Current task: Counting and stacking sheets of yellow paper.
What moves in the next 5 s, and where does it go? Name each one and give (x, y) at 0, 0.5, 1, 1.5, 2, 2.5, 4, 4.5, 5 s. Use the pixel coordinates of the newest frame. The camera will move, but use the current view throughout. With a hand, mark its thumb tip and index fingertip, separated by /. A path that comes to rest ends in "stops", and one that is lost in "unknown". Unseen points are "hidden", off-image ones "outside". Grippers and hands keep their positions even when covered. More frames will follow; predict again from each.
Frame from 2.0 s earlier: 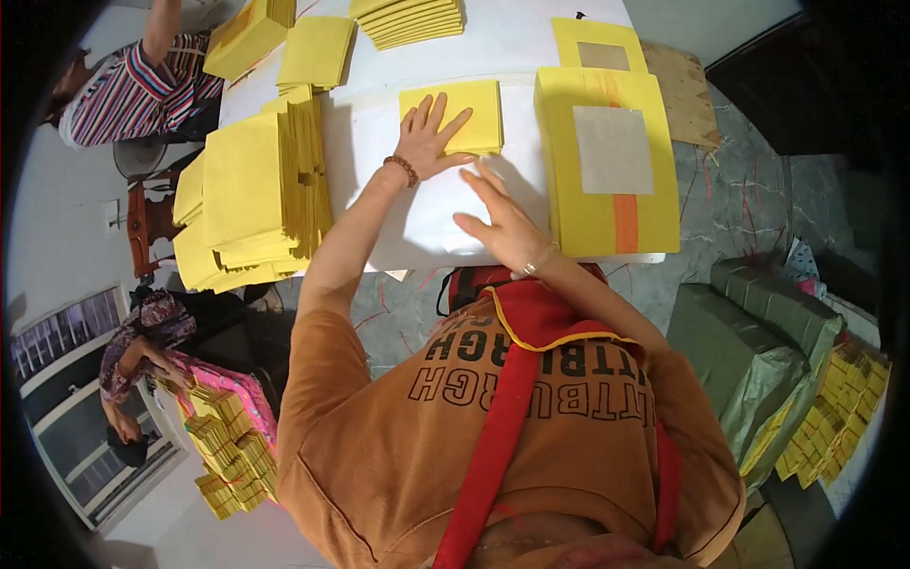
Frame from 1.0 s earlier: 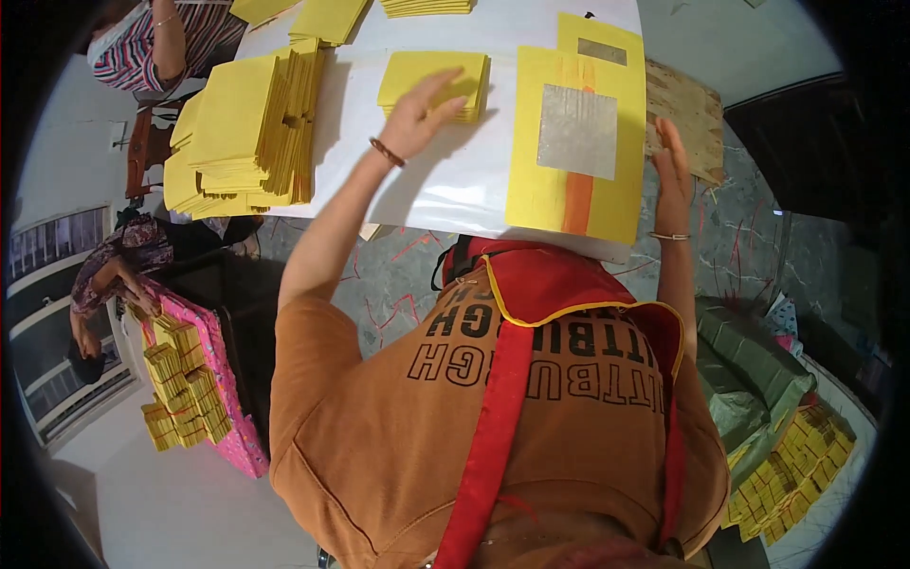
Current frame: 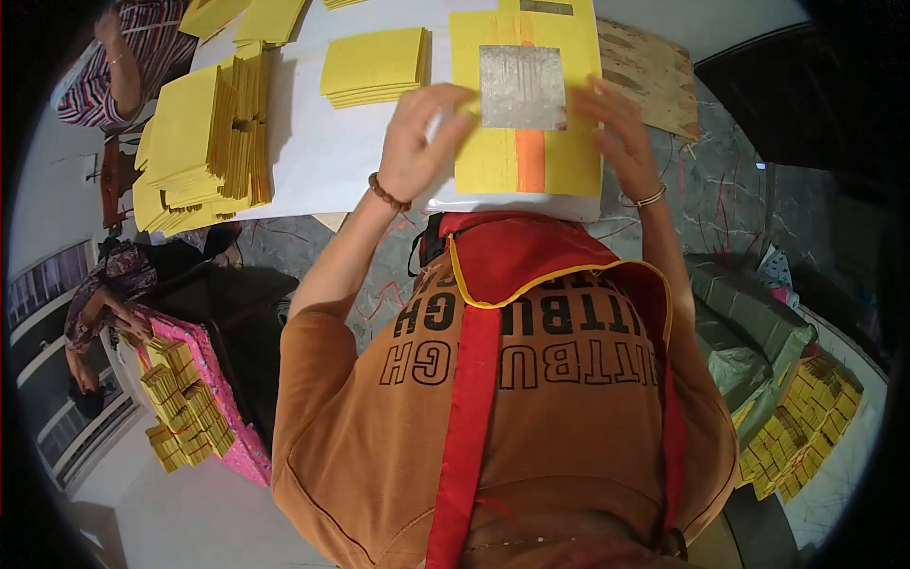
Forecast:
bunch of yellow paper sheets with silver foil: (525, 94) (524, 98) (526, 97) (525, 97) (530, 91) (525, 99) (523, 87) (519, 70) (370, 51)
left hand: (451, 115)/(448, 85) (500, 174)/(506, 161) (494, 156)/(492, 151) (490, 148)/(485, 149) (458, 125)/(493, 107) (468, 119)/(460, 118) (530, 163)/(540, 109) (513, 117)/(537, 75) (364, 78)/(382, 51)
right hand: (600, 124)/(586, 94) (583, 125)/(561, 123) (599, 115)/(561, 119) (587, 133)/(558, 120) (579, 132)/(572, 111) (570, 132)/(575, 105) (545, 181)/(554, 132) (591, 151)/(611, 97) (569, 156)/(564, 130)

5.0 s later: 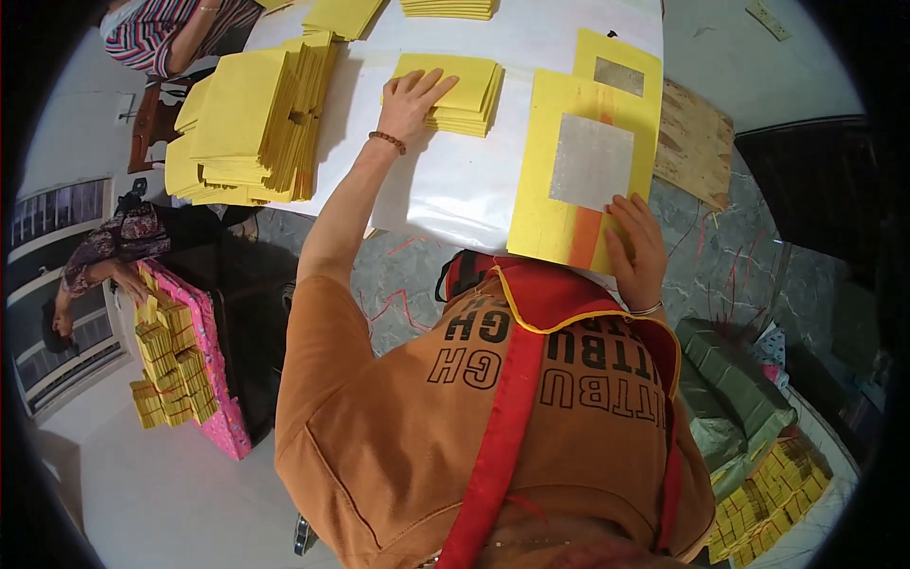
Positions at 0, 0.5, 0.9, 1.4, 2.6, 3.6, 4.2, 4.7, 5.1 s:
left hand: (428, 101)/(453, 78) (436, 123)/(460, 89) (437, 121)/(461, 77) (550, 259)/(577, 225) (550, 223)/(551, 214) (538, 178)/(527, 176) (546, 175)/(540, 125) (579, 255)/(598, 193) (572, 233)/(595, 189)
right hand: (611, 233)/(613, 208) (614, 235)/(614, 212) (627, 232)/(628, 203) (623, 220)/(617, 204) (628, 224)/(618, 205) (625, 210)/(637, 184) (623, 203)/(633, 178) (614, 219)/(631, 189) (581, 254)/(593, 215)

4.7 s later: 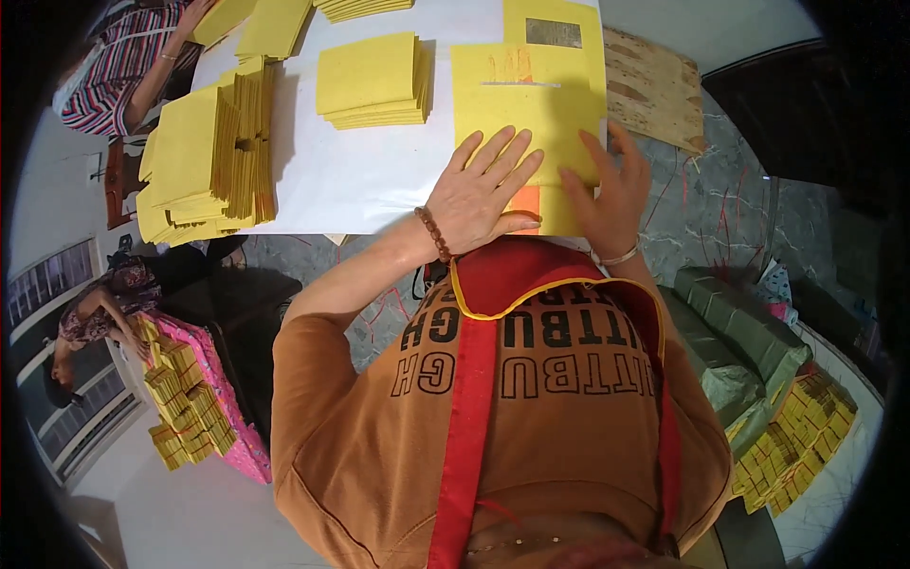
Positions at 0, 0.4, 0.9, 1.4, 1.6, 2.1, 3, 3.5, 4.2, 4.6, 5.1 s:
bunch of yellow paper sheets with silver foil: (528, 135) (529, 137) (513, 113) (369, 82) (373, 83) (361, 75) stops
bunch of yellow paper sheets with silver foil: hidden hidden (494, 155) (494, 155) (494, 155) (494, 155) (525, 159) (523, 153) (524, 189) (520, 140) (524, 136)
left hand: (534, 221)/(540, 152) (523, 200)/(537, 149) (496, 130)/(509, 97) (373, 106)/(384, 75) (379, 115)/(387, 78) (372, 109)/(378, 65) (493, 203)/(489, 198) (488, 194)/(486, 188) (460, 203)/(481, 190) (470, 152)/(465, 150) (471, 149)/(467, 113)
right hand: (564, 176)/(576, 141) (538, 219)/(542, 176) (638, 171)/(637, 136) (604, 176)/(596, 158) (601, 178)/(596, 161) (589, 182)/(585, 162) (595, 169)/(579, 156) (577, 187)/(574, 165) (577, 215)/(573, 197) (573, 158)/(585, 127) (571, 154)/(580, 127)

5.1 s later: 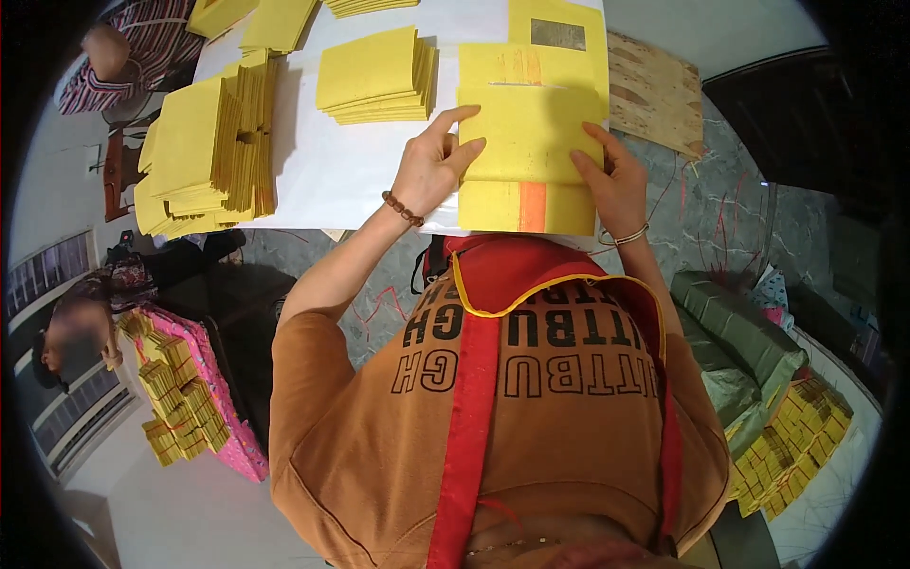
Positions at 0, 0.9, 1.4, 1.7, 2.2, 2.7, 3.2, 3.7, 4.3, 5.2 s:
bunch of yellow paper sheets with silver foil: (530, 134) (530, 134) (516, 113) (365, 63) (377, 76) (366, 66) stops
bunch of yellow paper sheets with silver foil: hidden hidden (530, 129) (530, 129) (530, 129) (530, 129) (529, 131) (530, 133) (529, 133) (530, 156)
left hand: (476, 147)/(472, 112) (533, 211)/(548, 154) (483, 133)/(511, 97) (351, 83)/(374, 53) (377, 113)/(391, 73) (374, 106)/(391, 54) (508, 218)/(520, 191) (507, 189)/(503, 184) (501, 186)/(501, 188) (454, 181)/(491, 166)
right hand: (575, 154)/(583, 128) (549, 217)/(560, 170) (647, 169)/(622, 147) (633, 172)/(606, 156) (628, 172)/(605, 160) (601, 180)/(593, 162) (598, 171)/(582, 165) (603, 166)/(582, 165) (616, 174)/(586, 166) (586, 195)/(584, 179)

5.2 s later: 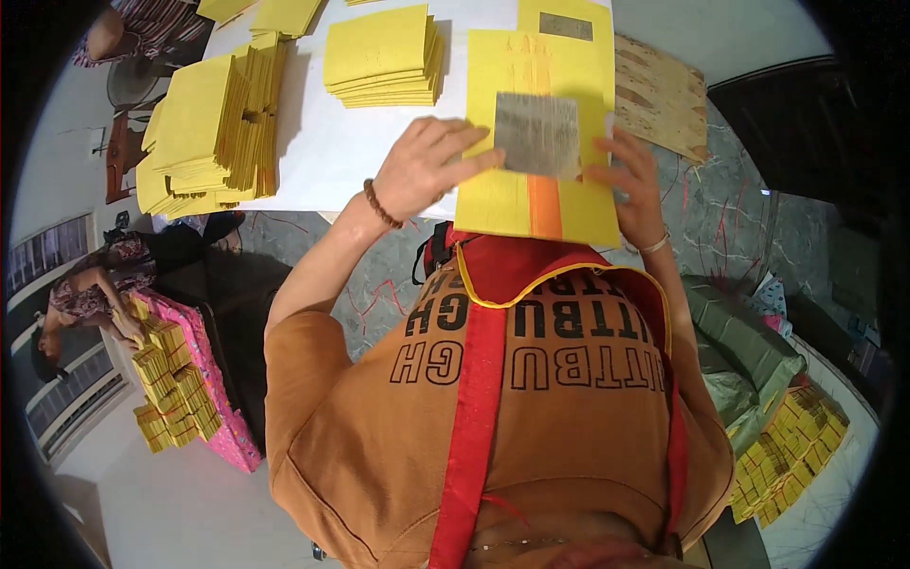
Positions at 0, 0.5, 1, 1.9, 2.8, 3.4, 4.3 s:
bunch of yellow paper sheets with silver foil: (537, 139) (540, 120) (535, 120) (537, 119) (378, 16) (390, 60) (373, 42)
left hand: (460, 162)/(498, 147) (479, 131)/(474, 126) (480, 130)/(490, 107) (543, 206)/(555, 147) (365, 51)/(392, 13) (380, 95)/(403, 60) (382, 93)/(405, 44)
right hand: (592, 182)/(591, 165) (584, 149)/(603, 112) (579, 141)/(595, 108) (557, 192)/(567, 152) (645, 163)/(625, 144) (626, 164)/(607, 151) (604, 167)/(597, 149)

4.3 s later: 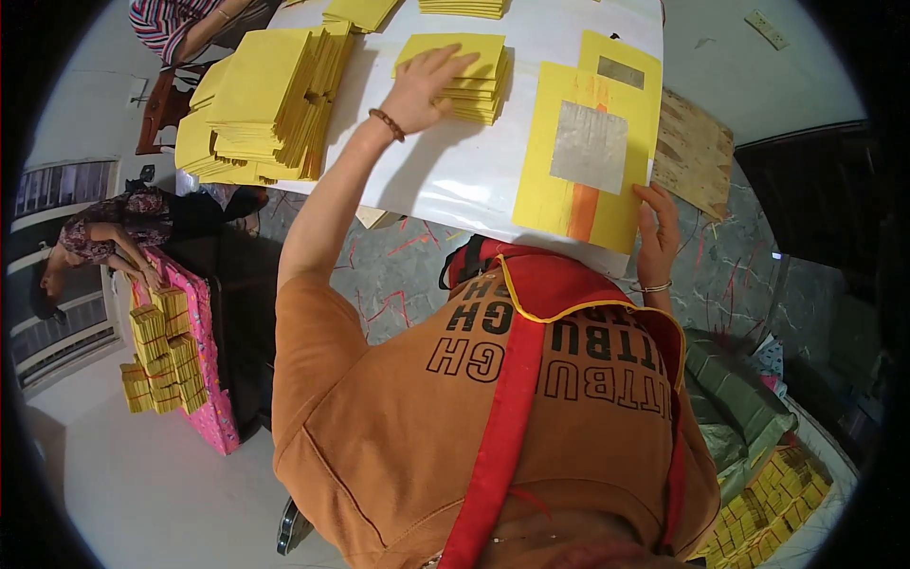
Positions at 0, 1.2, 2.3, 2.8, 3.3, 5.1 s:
bunch of yellow paper sheets with silver foil: (587, 149) (591, 156) (591, 154) (592, 160) (585, 183) (588, 151)
left hand: (448, 103)/(480, 61) (553, 193)/(555, 194) (559, 202)/(571, 188) (518, 176)/(556, 172) (544, 208)/(554, 164) (543, 141)/(522, 103)
right hand: (642, 208)/(637, 191) (643, 203)/(630, 197) (619, 212)/(627, 194) (624, 209)/(634, 193) (607, 236)/(609, 209) (615, 177)/(628, 155)

